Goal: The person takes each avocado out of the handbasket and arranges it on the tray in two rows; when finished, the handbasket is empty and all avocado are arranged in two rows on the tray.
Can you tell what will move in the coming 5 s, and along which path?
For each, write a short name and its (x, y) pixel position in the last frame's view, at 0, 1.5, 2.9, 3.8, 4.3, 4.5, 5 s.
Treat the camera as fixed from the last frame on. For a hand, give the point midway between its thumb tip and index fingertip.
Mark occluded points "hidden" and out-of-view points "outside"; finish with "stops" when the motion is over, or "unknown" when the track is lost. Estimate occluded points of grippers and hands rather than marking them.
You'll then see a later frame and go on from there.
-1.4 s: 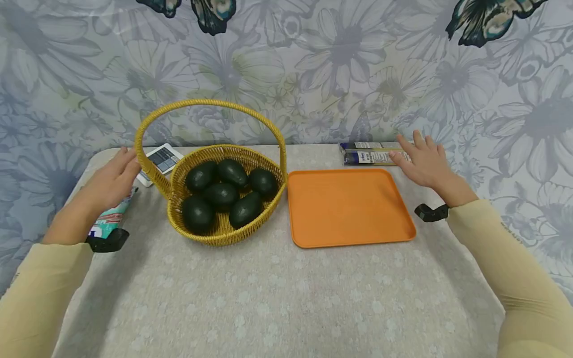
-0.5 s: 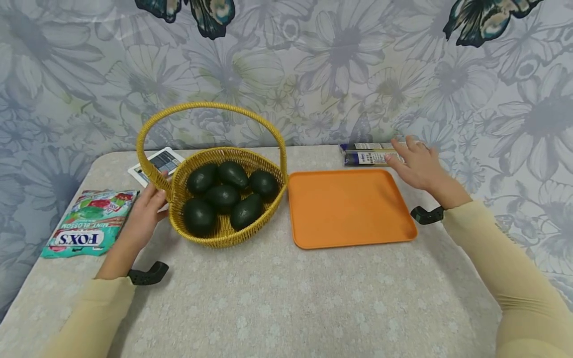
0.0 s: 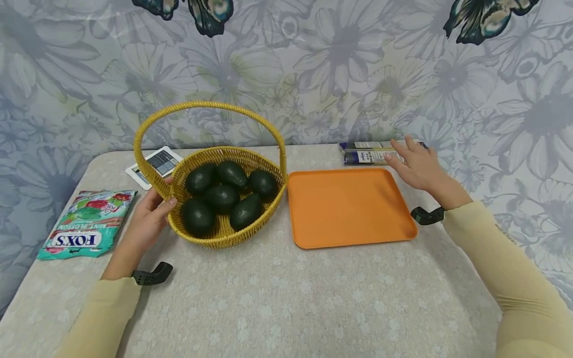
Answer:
right hand: (380, 147) (276, 196) (202, 198) (201, 199) (203, 194) (203, 192) (208, 184)

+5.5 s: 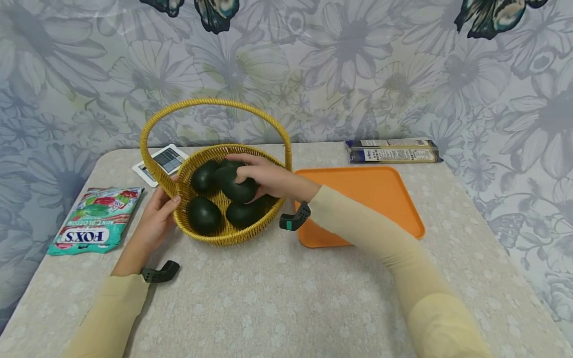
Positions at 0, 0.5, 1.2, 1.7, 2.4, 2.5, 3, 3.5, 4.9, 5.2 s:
dark green avocado: (235, 184) (254, 190) (292, 194) (323, 188) (314, 184) stops
right hand: (225, 169) (239, 176) (277, 182) (310, 174) (302, 172) (300, 172) (297, 174) (297, 173) (314, 156) (313, 155)

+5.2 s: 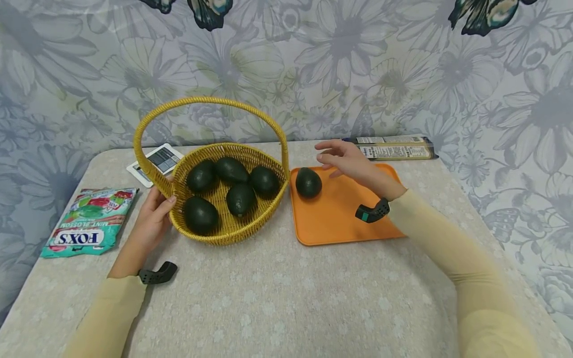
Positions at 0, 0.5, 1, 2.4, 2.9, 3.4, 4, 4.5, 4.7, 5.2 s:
dark green avocado: (200, 215) (200, 215) (200, 215) (201, 216) (201, 216) (201, 215) (208, 201) (234, 193) (247, 194) (290, 202)
right hand: (310, 153) (280, 182) (232, 185) (180, 212) (179, 214) (179, 213) (188, 198) (215, 189) (228, 187) (273, 197)

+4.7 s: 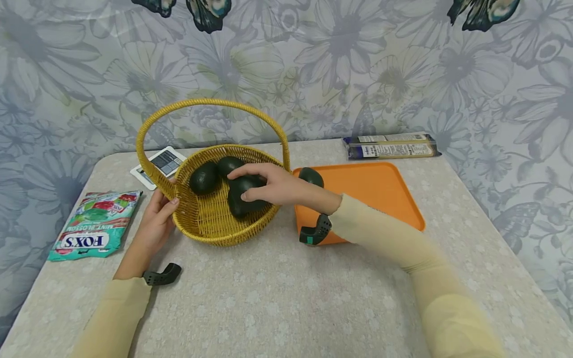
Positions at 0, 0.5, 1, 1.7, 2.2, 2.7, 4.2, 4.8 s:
dark green avocado: (248, 194) (291, 202) (333, 195) (346, 179) (342, 177) stops
right hand: (230, 187) (274, 197) (316, 188) (333, 169) (328, 169) (327, 168) (333, 164) (337, 149)

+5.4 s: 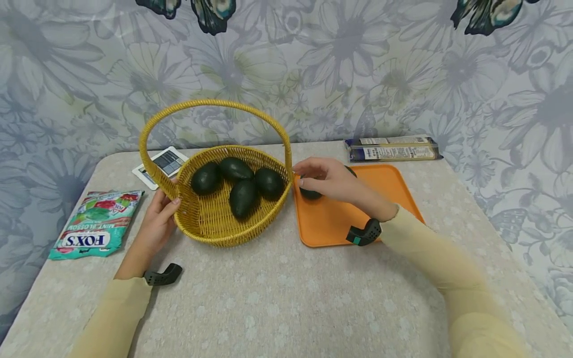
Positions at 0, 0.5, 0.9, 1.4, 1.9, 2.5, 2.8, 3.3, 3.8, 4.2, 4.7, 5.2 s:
dark green avocado: (244, 199) (244, 199) (244, 199) (242, 201) (232, 205) (228, 215) (226, 215) (228, 210) (234, 204) (247, 206) (289, 205) (317, 198)
right hand: (289, 176) (254, 186) (235, 181) (229, 189) (212, 200) (204, 215) (202, 215) (206, 210) (214, 203) (229, 205) (273, 204) (303, 193)

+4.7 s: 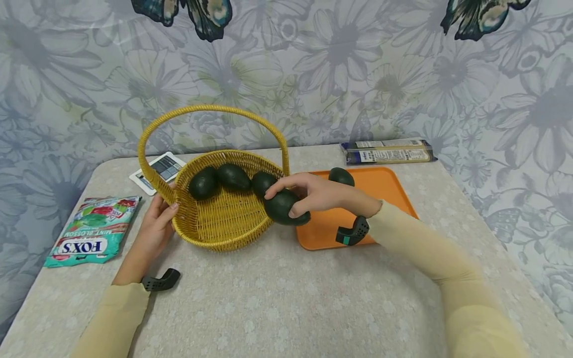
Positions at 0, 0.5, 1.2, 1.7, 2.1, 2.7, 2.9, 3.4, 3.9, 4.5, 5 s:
dark green avocado: (286, 208) (314, 200) (346, 190) (366, 181) (373, 177) (378, 177) (378, 178) (377, 178) (379, 177) stops
right hand: (271, 206) (300, 195) (335, 184) (354, 173) (362, 168) (368, 168) stops

